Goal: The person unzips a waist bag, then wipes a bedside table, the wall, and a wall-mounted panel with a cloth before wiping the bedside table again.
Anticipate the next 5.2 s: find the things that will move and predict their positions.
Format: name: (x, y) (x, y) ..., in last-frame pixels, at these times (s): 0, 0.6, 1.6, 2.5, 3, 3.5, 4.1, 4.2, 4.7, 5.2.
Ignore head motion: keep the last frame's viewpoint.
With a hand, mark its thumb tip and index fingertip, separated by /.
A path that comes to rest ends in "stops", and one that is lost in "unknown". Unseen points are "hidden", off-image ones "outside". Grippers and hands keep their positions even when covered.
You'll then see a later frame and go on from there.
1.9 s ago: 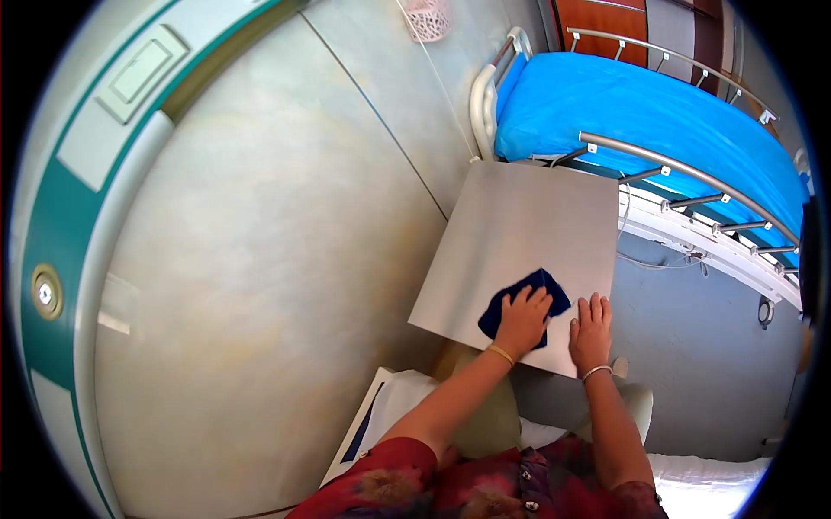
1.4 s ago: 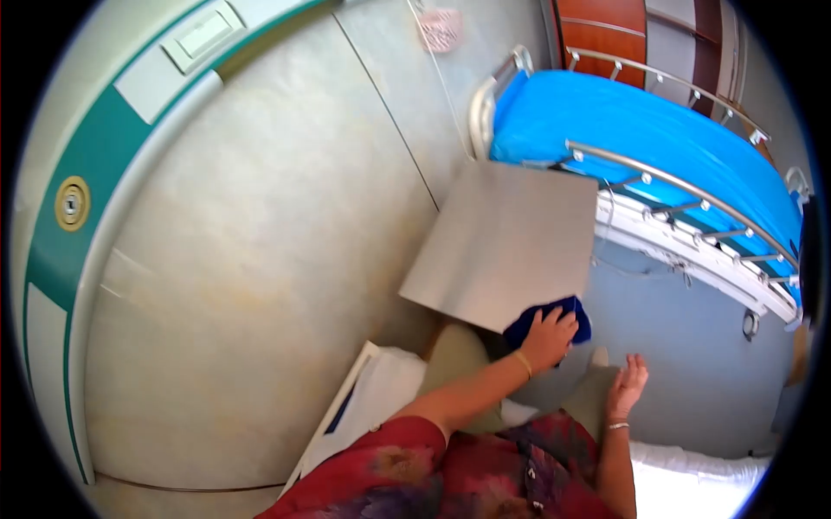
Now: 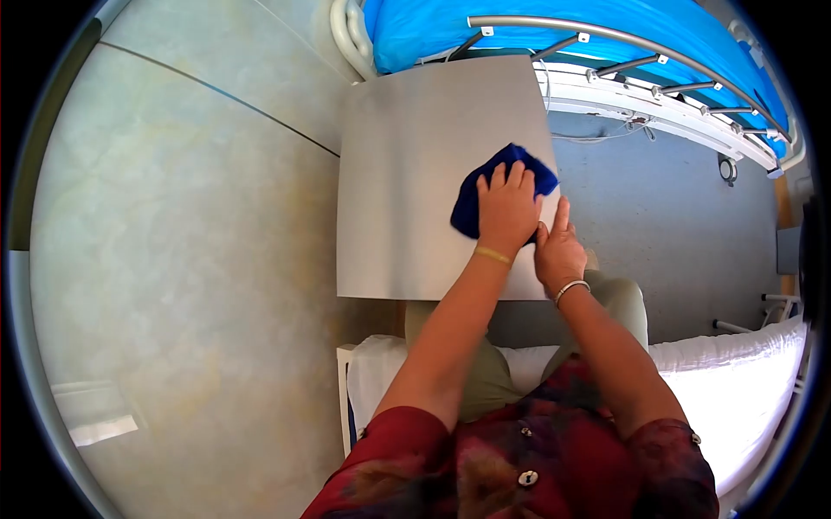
dark blue cloth: (503, 193) (388, 251) (407, 229) (415, 180) (434, 252) (414, 168) (481, 265) (483, 267) (479, 188) (416, 140)
left hand: (538, 196)/(528, 175) (406, 238)/(392, 226) (430, 230)/(421, 213) (444, 174)/(435, 160) (462, 256)/(458, 235) (438, 152)/(428, 142) (511, 281)/(516, 257) (514, 283)/(518, 258) (509, 184)/(502, 164) (438, 124)/(427, 111)

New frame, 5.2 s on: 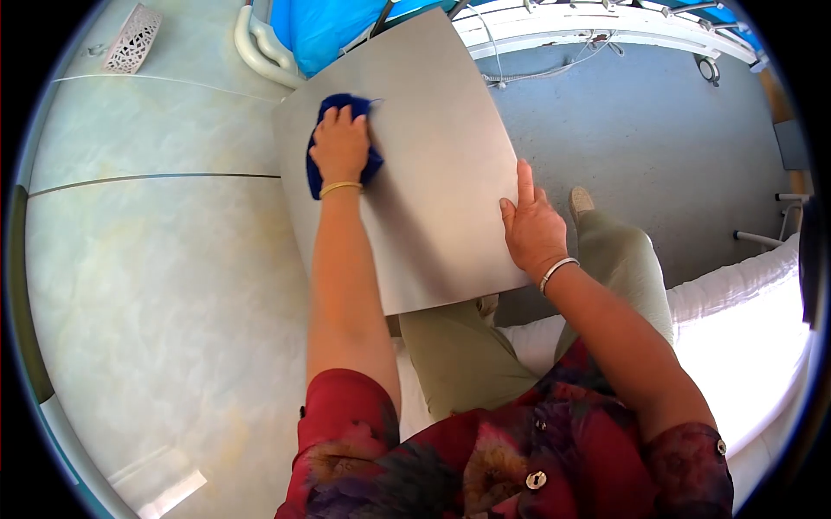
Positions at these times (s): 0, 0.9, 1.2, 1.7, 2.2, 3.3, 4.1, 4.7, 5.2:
dark blue cloth: (344, 144) (348, 254) (309, 191) (317, 93) (473, 93) (504, 230) (535, 212) (410, 257) (377, 248)
left hand: (361, 119)/(346, 109) (368, 272)/(339, 253) (322, 196)/(301, 181) (330, 94)/(318, 77) (500, 117)/(502, 89) (534, 265)/(505, 235) (543, 241)/(544, 213) (432, 280)/(409, 257) (407, 253)/(373, 234)
right hand: (504, 203)/(527, 164) (506, 198)/(529, 160) (505, 200)/(528, 158) (505, 207)/(529, 164) (504, 208)/(527, 166) (691, 293)/(691, 287) (688, 290)/(688, 296) (536, 258)/(535, 239) (463, 259)/(464, 212)

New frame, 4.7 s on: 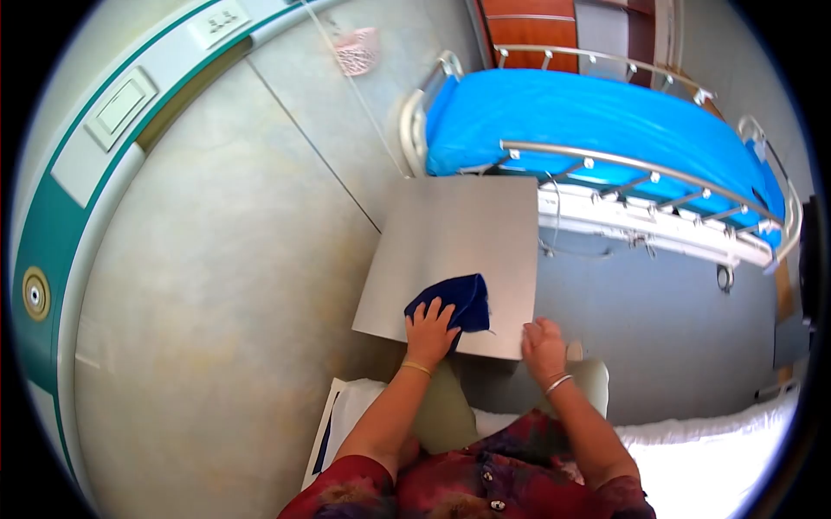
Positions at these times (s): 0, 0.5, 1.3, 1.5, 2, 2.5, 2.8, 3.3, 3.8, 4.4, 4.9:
dark blue cloth: (451, 308) (433, 295) (293, 286) (148, 223) (158, 195) (206, 130) (243, 96) (310, 221) (240, 337) (177, 252) (309, 331)
left hand: (455, 329)/(451, 306) (448, 307)/(436, 284) (286, 284)/(278, 277) (162, 253)/(138, 239) (176, 196)/(160, 183) (212, 129)/(205, 118) (250, 94)/(244, 82) (313, 229)/(313, 211) (246, 343)/(242, 331) (194, 255)/(180, 249) (310, 337)/(311, 323)
right hand: (524, 338)/(528, 326) (481, 324)/(495, 296) (479, 328)/(495, 298) (480, 328)/(495, 298) (479, 327)/(494, 295) stops

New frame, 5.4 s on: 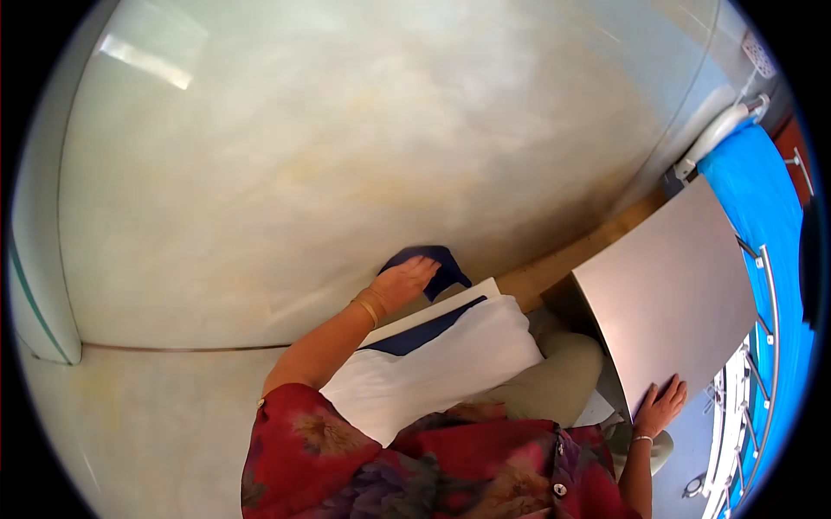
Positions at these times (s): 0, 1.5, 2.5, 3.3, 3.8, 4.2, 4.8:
dark blue cloth: (425, 269) (276, 317) (88, 355) hidden hidden hidden hidden
left hand: (419, 280)/(434, 265) (258, 317)/(273, 319) (81, 361)/(100, 338) unknown

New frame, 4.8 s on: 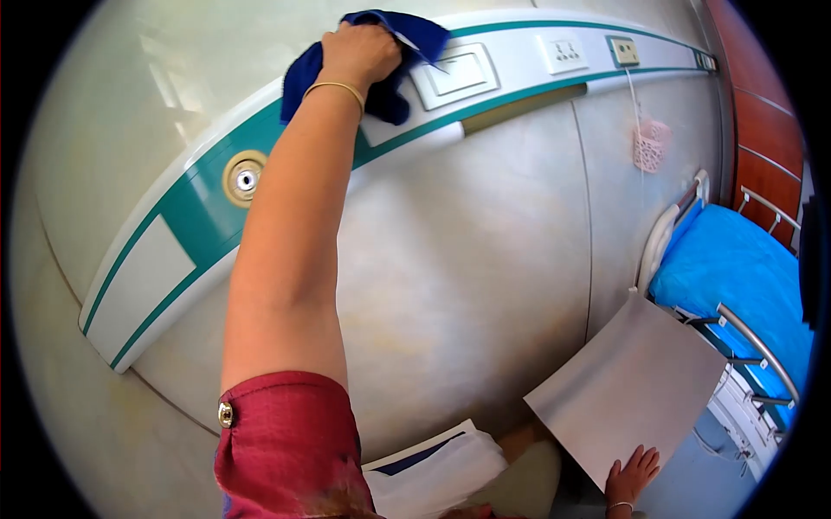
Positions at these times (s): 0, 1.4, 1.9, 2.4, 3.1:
dark blue cloth: (364, 65) hidden hidden (169, 364) (197, 425)

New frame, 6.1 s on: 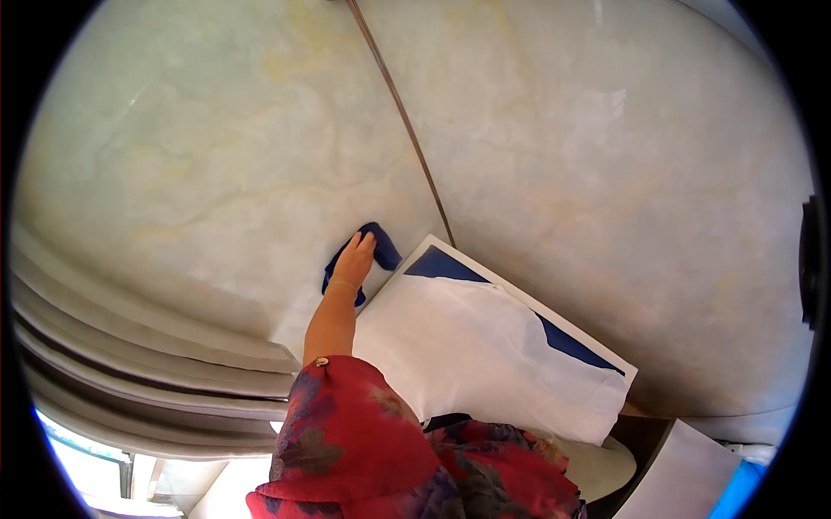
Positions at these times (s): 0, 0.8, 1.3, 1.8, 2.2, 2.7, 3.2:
dark blue cloth: hidden (146, 231) (258, 272) (333, 142) (378, 67) (503, 207) (657, 307)

